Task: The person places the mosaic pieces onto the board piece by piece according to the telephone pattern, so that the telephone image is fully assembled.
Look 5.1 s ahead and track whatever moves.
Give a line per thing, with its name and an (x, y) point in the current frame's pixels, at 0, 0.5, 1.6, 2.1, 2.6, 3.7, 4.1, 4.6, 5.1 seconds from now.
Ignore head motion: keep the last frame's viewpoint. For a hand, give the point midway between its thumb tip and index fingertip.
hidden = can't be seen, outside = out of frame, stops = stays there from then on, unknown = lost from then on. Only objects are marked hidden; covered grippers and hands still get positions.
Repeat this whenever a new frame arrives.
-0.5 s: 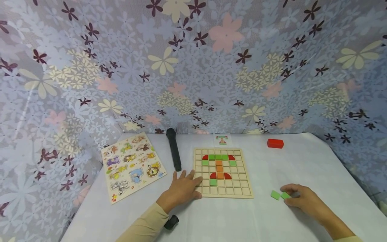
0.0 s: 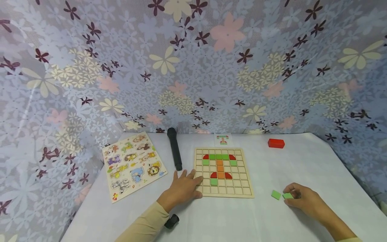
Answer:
green square mosaic tile: (287, 196) (294, 180) (240, 164) (227, 171) (221, 181) stops
right hand: (286, 194) (292, 178) (246, 163) (232, 172) (226, 181) (269, 160) (286, 170) (279, 184) (275, 189)

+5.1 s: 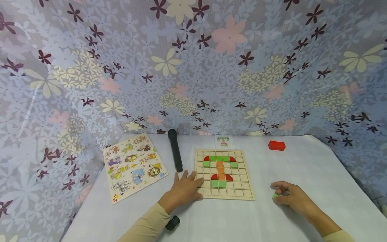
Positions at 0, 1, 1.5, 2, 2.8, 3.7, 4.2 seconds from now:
green square mosaic tile: (276, 196) (276, 197) (276, 198) (283, 183) (283, 168) (250, 165) (234, 178)
right hand: (275, 191) (275, 196) (275, 197) (279, 181) (283, 165) (254, 164) (238, 178)

